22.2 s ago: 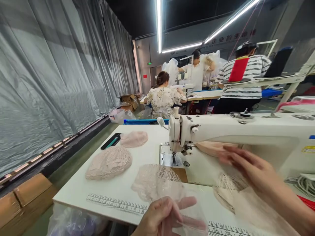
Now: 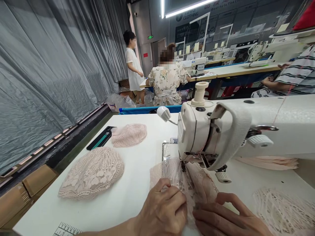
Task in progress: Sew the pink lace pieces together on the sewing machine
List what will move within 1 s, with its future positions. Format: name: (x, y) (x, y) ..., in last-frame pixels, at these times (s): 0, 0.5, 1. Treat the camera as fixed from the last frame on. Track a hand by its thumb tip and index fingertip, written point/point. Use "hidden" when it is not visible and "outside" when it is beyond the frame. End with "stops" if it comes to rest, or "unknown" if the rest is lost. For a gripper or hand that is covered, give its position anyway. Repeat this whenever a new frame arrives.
sheer pale pink mesh piece: (199, 190) (198, 189) (189, 182)
pink lace piece: (181, 184) (180, 182) (175, 168)
left hand: (186, 201)/(184, 210) (188, 202)/(184, 212) (187, 190)/(184, 189)

